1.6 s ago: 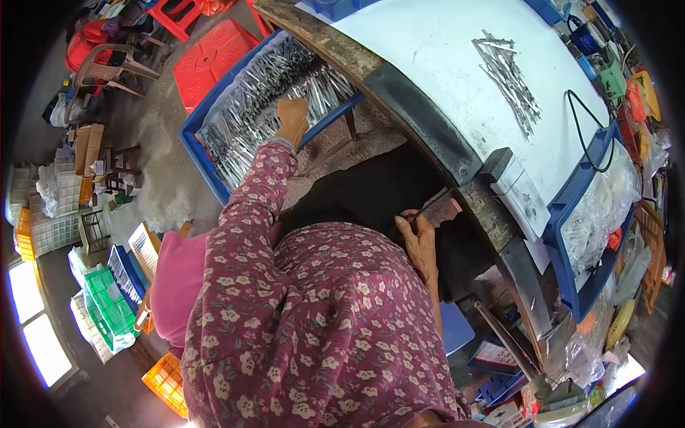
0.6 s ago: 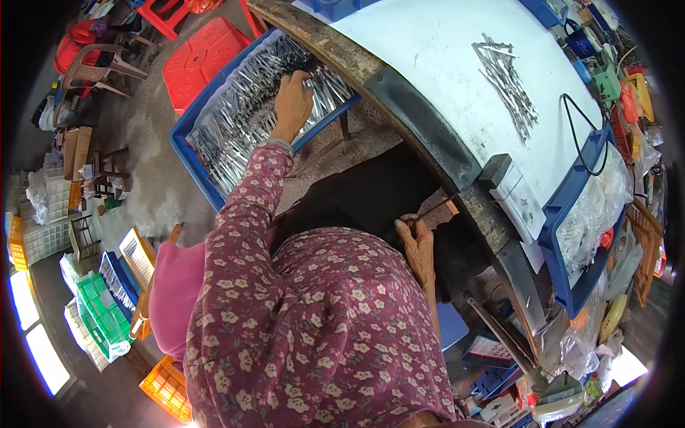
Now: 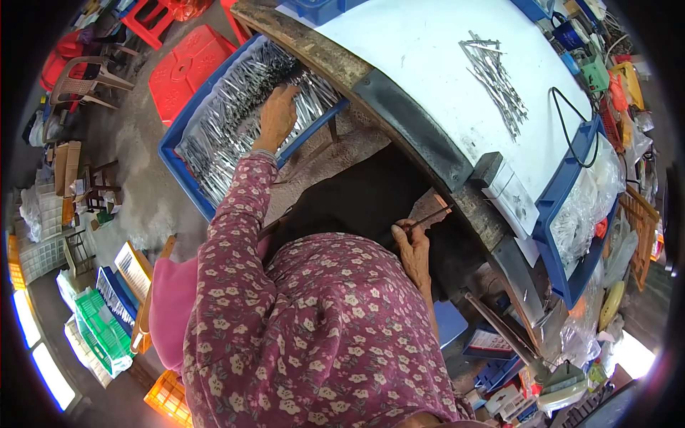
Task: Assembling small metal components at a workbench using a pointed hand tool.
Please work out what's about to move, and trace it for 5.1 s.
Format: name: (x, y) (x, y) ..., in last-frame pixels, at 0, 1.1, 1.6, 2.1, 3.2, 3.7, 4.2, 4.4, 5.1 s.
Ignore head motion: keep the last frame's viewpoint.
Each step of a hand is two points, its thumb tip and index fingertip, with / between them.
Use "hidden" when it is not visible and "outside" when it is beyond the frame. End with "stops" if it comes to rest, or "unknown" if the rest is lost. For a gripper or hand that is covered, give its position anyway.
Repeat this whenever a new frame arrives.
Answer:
pointed metal file with dark handle: (420, 221) (435, 253) (423, 249) (421, 247) (419, 243) stops
pile of thin metal parts: (495, 83) (495, 83) (495, 83) (495, 83) (495, 83) (495, 83) (497, 92) (494, 92) (479, 90)
small bunch of thin metal parts: (294, 86) (495, 47) (484, 46) (492, 49) (503, 51) (504, 74) hidden hidden hidden
left hand: (290, 104)/(297, 93) (478, 42)/(482, 41) (472, 41)/(484, 36) (476, 44)/(492, 43) (495, 49)/(502, 50) (497, 66)/(498, 63) (496, 118)/(505, 83) (485, 124)/(504, 86) (485, 114)/(490, 88)
right hand: (396, 228)/(398, 226) (423, 249)/(432, 246) (411, 245)/(421, 242) (408, 245)/(419, 240) stops

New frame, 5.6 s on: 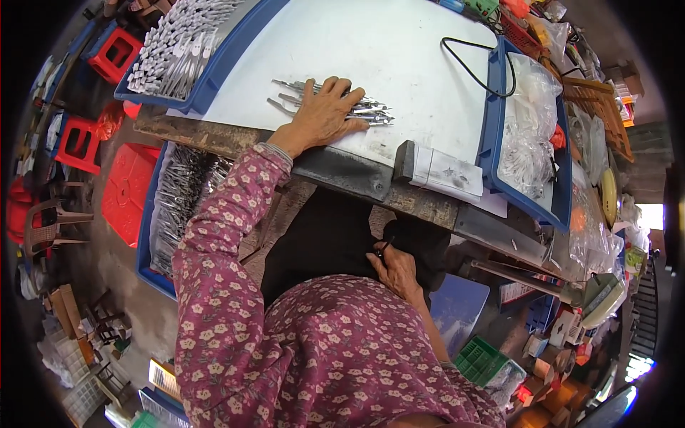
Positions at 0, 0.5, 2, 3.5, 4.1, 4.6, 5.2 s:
pointed metal file with dark handle: (385, 247) (384, 248) (516, 236) (554, 148) (557, 165) (538, 139) (522, 140)
slim metal compass body: hidden (302, 92) (330, 143) (349, 196) (387, 218) (379, 221) (382, 223)
left hand: (367, 127)/(361, 93) (305, 96)/(305, 88) (310, 149)/(314, 142) (327, 205)/(331, 199) (365, 221)/(372, 216) (358, 227)/(363, 223) (361, 228)/(367, 223)
right hand: (371, 256)/(379, 248) (370, 256)/(378, 248) (495, 238)/(496, 229) (531, 154)/(533, 159) (537, 162)/(541, 160) (523, 145)/(519, 143) (518, 158)/(517, 155)

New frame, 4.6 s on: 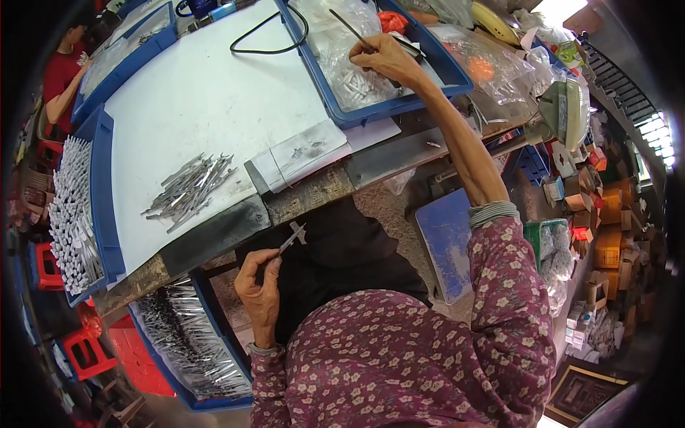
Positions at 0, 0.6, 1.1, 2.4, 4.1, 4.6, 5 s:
pointed metal file with dark handle: (365, 43) (356, 57) (352, 67) (362, 55) (320, 260) (326, 234) (315, 171)
slim metal compass body: (288, 242) (291, 241) (290, 240) (293, 238) (275, 236) (284, 225) (289, 174)
small white plastic sleeve: hidden hidden hidden hidden (286, 232) (295, 221) hidden
left hand: (276, 260)/(276, 255) (279, 259)/(279, 253) (278, 259)/(278, 252) (281, 254)/(281, 248) (297, 236)/(289, 204) (299, 227)/(293, 191) (291, 177)/(281, 175)
right hand: (356, 61)/(355, 62) (365, 75)/(365, 73) (363, 85)/(369, 79) (365, 79)/(368, 75) (322, 231)/(297, 230) (335, 216)/(309, 221) (337, 162)/(307, 163)

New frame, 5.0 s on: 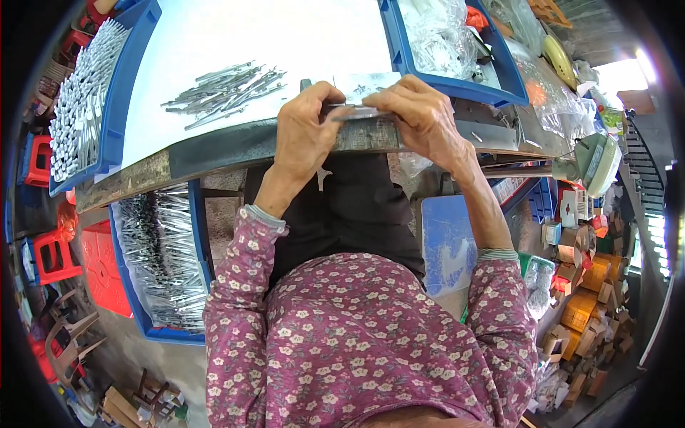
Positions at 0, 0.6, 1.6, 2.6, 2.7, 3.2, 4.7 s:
pointed metal file with dark handle: (375, 113) (407, 50) (469, 68) (359, 187) (362, 183) (357, 186) (451, 117)
slim metal compass body: (348, 107) (348, 98) (356, 102) (369, 86) (346, 68) (217, 59) (228, 57)
left hand: (348, 110)/(339, 105) (342, 102)/(341, 100) (339, 104)/(339, 104) (352, 93)/(348, 89) (322, 82)/(317, 79) (205, 69)/(203, 69) (194, 79)/(196, 74)
right hand: (397, 114)/(372, 102) (366, 54)/(360, 42) (424, 55)/(433, 51) (343, 189)/(350, 184) (341, 189)/(348, 183) (339, 189)/(344, 182) (423, 131)/(419, 125)

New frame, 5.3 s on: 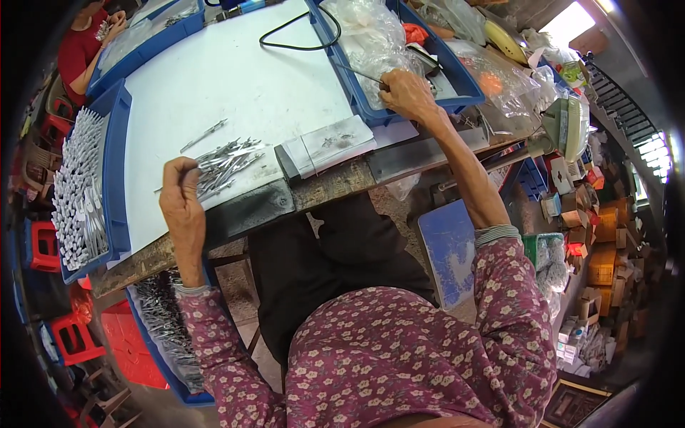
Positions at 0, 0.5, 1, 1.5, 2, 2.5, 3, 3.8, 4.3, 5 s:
pointed metal file with dark handle: (375, 80) (396, 60) (393, 99) (345, 211) (343, 208) (326, 134) (330, 110) (357, 110) (373, 166) (363, 201)
slim metal compass body: (214, 163) (302, 191) (331, 187) (317, 185) (312, 182) (316, 150) (314, 154) (318, 151) (316, 145) (202, 128)
small white plastic sleeve: hidden hidden (367, 113) (326, 185) (322, 182) hidden hidden hidden hidden hidden
left hand: (190, 169)/(192, 166) (267, 191)/(268, 188) (301, 188)/(303, 185) (308, 187)/(311, 182) (306, 183)/(309, 179) (301, 155)/(297, 153) (306, 156)/(303, 156) (305, 156)/(302, 153) (290, 153)/(286, 152) (180, 141)/(178, 140)
right hand: (386, 91)/(391, 90) (396, 82)/(398, 84) (379, 124)/(374, 115) (364, 194)/(338, 183) (364, 192)/(338, 180) (339, 136)/(326, 131) (314, 135)/(315, 120) (328, 127)/(343, 122) (354, 168)/(358, 163) (344, 214)/(347, 210)

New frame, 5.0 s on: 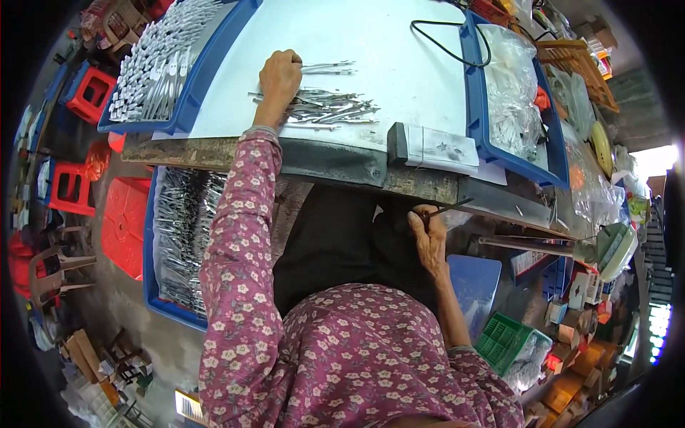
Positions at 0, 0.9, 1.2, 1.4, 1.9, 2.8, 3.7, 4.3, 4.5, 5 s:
pointed metal file with dark handle: (433, 213) (427, 213) (438, 209) (486, 210) (500, 118) (528, 119) (467, 176) (463, 162) (462, 158) (459, 150)
slim metal compass body: hidden hidden hidden hidden hidden (368, 90) (437, 155) (437, 158) (437, 157) (435, 145)
small white plastic sleeve: hidden hidden hidden hidden hidden (513, 133) (463, 157) (452, 167) (449, 164) hidden
left hand: (296, 64)/(294, 62) (302, 87)/(301, 84) (301, 88)/(300, 85) (300, 91)/(301, 86) (299, 89)/(301, 83) (338, 88)/(341, 82) (426, 152)/(436, 139) (428, 155)/(437, 141) (428, 154)/(437, 140) (422, 140)/(426, 134)
right hand: (412, 215)/(415, 212) (406, 216)/(413, 211) (415, 216)/(421, 210) (462, 210)/(464, 204) (506, 133)/(506, 128) (518, 131)/(514, 121) (471, 166)/(469, 148) (468, 185)/(462, 165) (468, 184)/(459, 163) (463, 154)/(456, 145)

